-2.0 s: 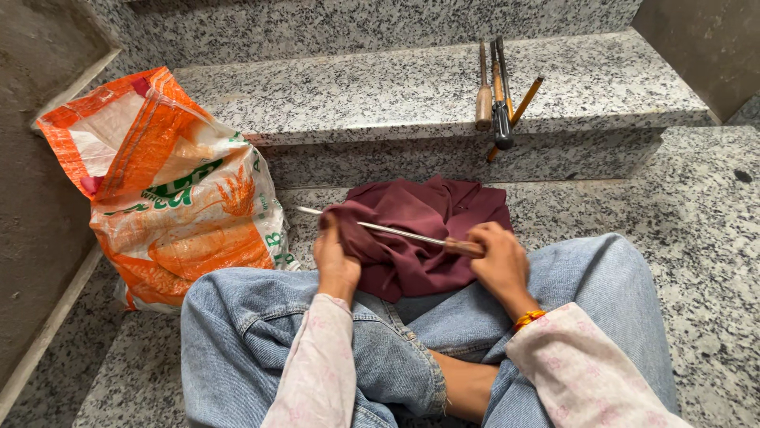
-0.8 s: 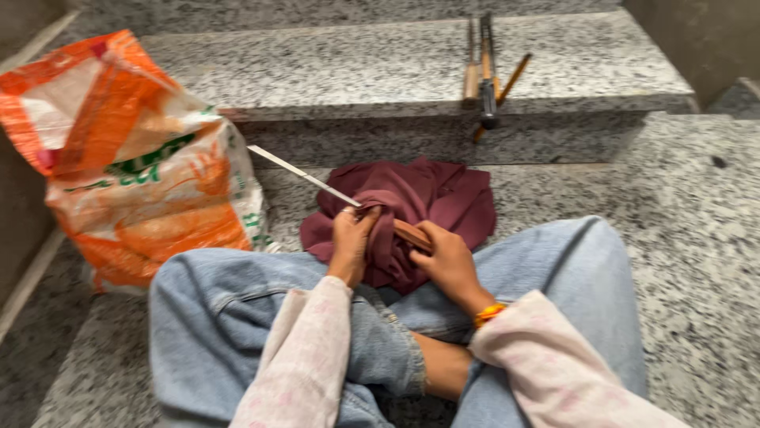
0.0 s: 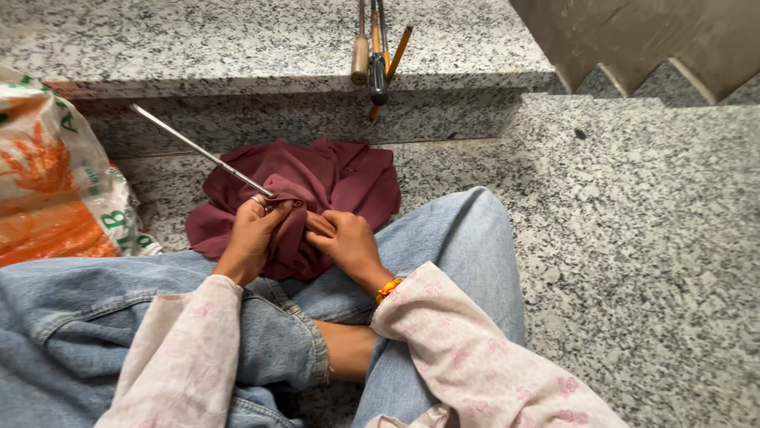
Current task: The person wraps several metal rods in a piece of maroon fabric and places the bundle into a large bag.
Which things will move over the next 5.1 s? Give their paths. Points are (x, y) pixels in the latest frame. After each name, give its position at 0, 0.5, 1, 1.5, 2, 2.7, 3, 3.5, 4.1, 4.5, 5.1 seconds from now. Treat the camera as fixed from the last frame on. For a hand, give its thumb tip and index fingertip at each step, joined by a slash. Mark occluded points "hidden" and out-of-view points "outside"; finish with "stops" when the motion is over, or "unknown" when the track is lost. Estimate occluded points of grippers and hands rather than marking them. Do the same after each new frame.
long screwdriver with brown handle: (252, 184) (247, 186) (234, 195) (263, 187) (268, 216) (278, 198) (267, 201) (296, 212) (282, 206) (260, 186) (308, 194)
left hand: (287, 201)/(293, 197) (289, 203)/(291, 200) (270, 201)/(275, 201) (284, 202)/(290, 203) (213, 201)/(223, 200) (228, 189)/(229, 185) (248, 193)/(251, 191) (153, 212)/(163, 205) (192, 195)/(190, 188) (290, 206)/(292, 200) (162, 202)/(174, 194)
right hand: (308, 234)/(320, 227) (316, 236)/(326, 227) (311, 244)/(316, 231) (304, 246)/(312, 248) (354, 223)/(350, 211) (359, 218)/(356, 205) (341, 232)/(338, 216) (372, 212)/(369, 205) (358, 229)/(354, 215) (323, 241)/(326, 225) (395, 200)/(389, 189)

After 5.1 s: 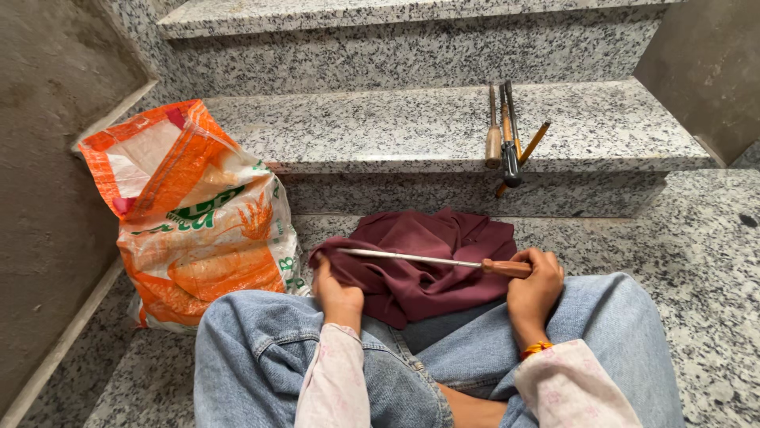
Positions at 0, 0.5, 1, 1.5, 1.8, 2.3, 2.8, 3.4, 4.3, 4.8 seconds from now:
long screwdriver with brown handle: (436, 260) (390, 250) (423, 271) (394, 260) (421, 273) (417, 261) (397, 264) (427, 273) (396, 266) (409, 269)
left hand: (317, 256)/(324, 250) (423, 271)/(424, 272) (327, 256)/(334, 255) (416, 274)/(418, 271) (325, 258)/(332, 257) (379, 251)/(379, 249) (419, 276)/(424, 271) (330, 259)/(337, 257) (418, 285)/(423, 283) (358, 256)/(363, 258)
right hand: (521, 274)/(515, 263) (449, 305)/(450, 284) (501, 282)/(498, 272) (461, 304)/(460, 285) (499, 283)/(494, 274) (494, 289)/(489, 275) (479, 292)/(473, 276) (504, 285)/(493, 274) (476, 301)/(462, 290) (485, 293)/(473, 286)

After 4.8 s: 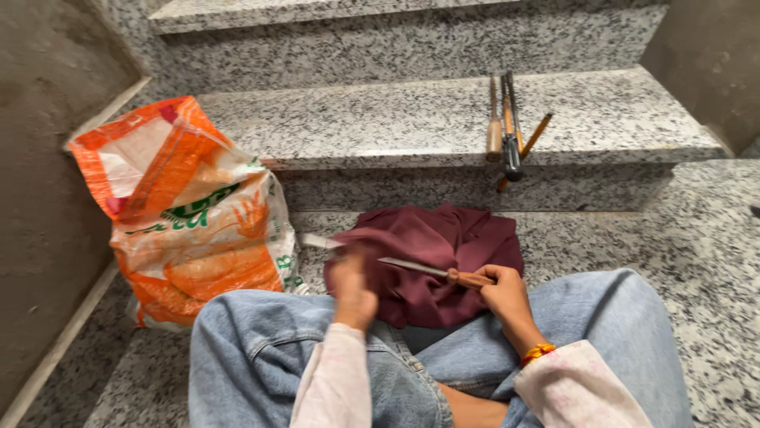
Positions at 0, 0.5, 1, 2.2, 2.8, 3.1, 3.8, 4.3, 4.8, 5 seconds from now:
long screwdriver with brown handle: (407, 264) (407, 265) (390, 243) (393, 255) (375, 248) (373, 248) (368, 244) (436, 259) (401, 263) (395, 261)
left hand: (356, 252)/(361, 253) (344, 254)/(351, 253) (418, 263)/(421, 262) (385, 248)/(391, 254) (382, 247)/(384, 243) (386, 249)/(387, 243) (385, 244)/(386, 242) (321, 245)/(330, 243) (339, 247)/(347, 244) (361, 245)/(368, 242)
right hand: (484, 287)/(473, 280) (485, 284)/(473, 278) (459, 302)/(446, 294) (458, 292)/(460, 277) (454, 292)/(462, 279) (462, 268)/(448, 270) (442, 284)/(435, 267) (503, 271)/(504, 253) (478, 264)/(474, 265) (460, 282)/(459, 273)

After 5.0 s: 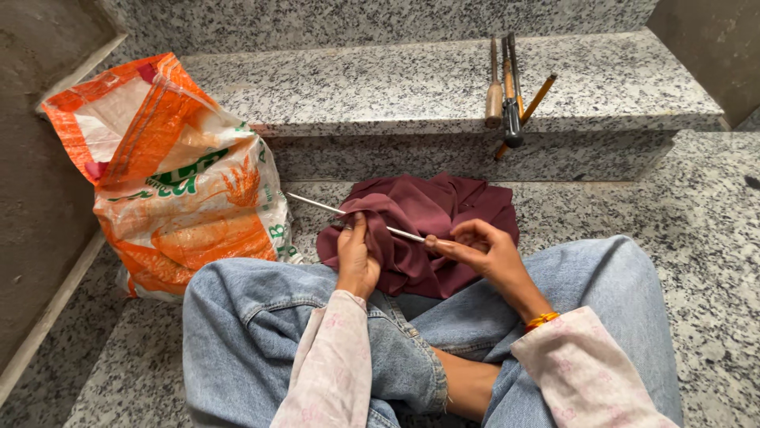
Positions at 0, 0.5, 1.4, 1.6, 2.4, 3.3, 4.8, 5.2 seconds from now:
long screwdriver with brown handle: (389, 229) (385, 219) (418, 237) (421, 237) (419, 234) (391, 234) (379, 214) (397, 209)
left hand: (355, 214)/(362, 211) (413, 226)/(418, 228) (325, 221)/(339, 224) (311, 228)/(330, 228) (313, 237)/(317, 231) (355, 221)/(361, 217) (402, 226)/(409, 230) (420, 231)/(423, 229)
right hand: (455, 251)/(454, 242) (445, 253)/(445, 246) (495, 243)/(488, 232) (498, 244)/(492, 233) (492, 233)/(490, 220) (460, 252)/(461, 231) (431, 278)/(434, 261) (432, 257)/(432, 274)

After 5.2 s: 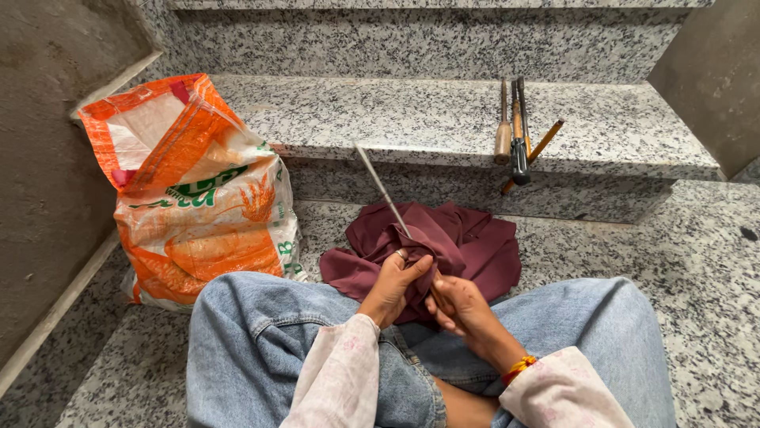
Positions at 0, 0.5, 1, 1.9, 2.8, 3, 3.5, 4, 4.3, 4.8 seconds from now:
long screwdriver with brown handle: (406, 233) (394, 230) (443, 236) (519, 255) (528, 256) (535, 255) (522, 250) (534, 249) (525, 251) (515, 250)
left hand: (428, 256)/(431, 253) (430, 260)/(426, 258) (443, 279)/(434, 269) (423, 249)/(424, 241) (436, 262)/(437, 265) (426, 254)/(431, 256) (445, 276)/(445, 280) (435, 266)/(437, 269) (446, 280)/(446, 273) (445, 280)/(439, 270)
right hand: (439, 282)/(437, 299) (434, 283)/(442, 278) (473, 262)/(470, 242) (533, 248)/(514, 251) (527, 246)/(513, 252) (539, 245)/(526, 251) (509, 249)/(496, 255) (522, 247)/(512, 251) (516, 248)/(506, 250) (508, 248)/(498, 251)

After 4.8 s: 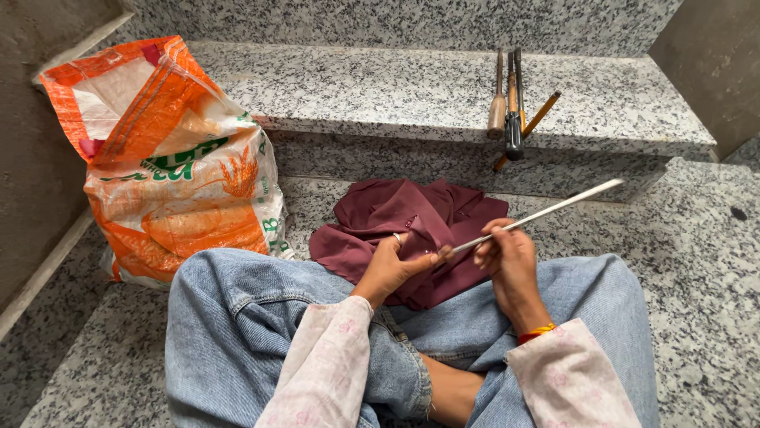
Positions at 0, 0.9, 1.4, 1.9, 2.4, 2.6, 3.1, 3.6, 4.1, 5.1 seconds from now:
long screwdriver with brown handle: (506, 229) (523, 232) (527, 235) (534, 237) (516, 228) (518, 229) (534, 232) (481, 191) (402, 211) (394, 230)
left hand: (434, 259)/(429, 249) (426, 246)/(424, 246) (424, 249)/(423, 246) (420, 246)/(421, 248) (436, 257)/(437, 264) (416, 234)/(418, 256) (404, 233)/(405, 254) (362, 222)/(382, 212) (418, 251)/(420, 232) (359, 229)/(359, 222)
right hand: (499, 227)/(489, 231) (520, 224)/(508, 235) (524, 225)/(512, 233) (531, 227)/(523, 234) (513, 226)/(504, 225) (496, 230)/(490, 223) (444, 250)/(445, 242) (456, 247)/(476, 218) (428, 267)/(439, 239) (470, 253)/(471, 244)

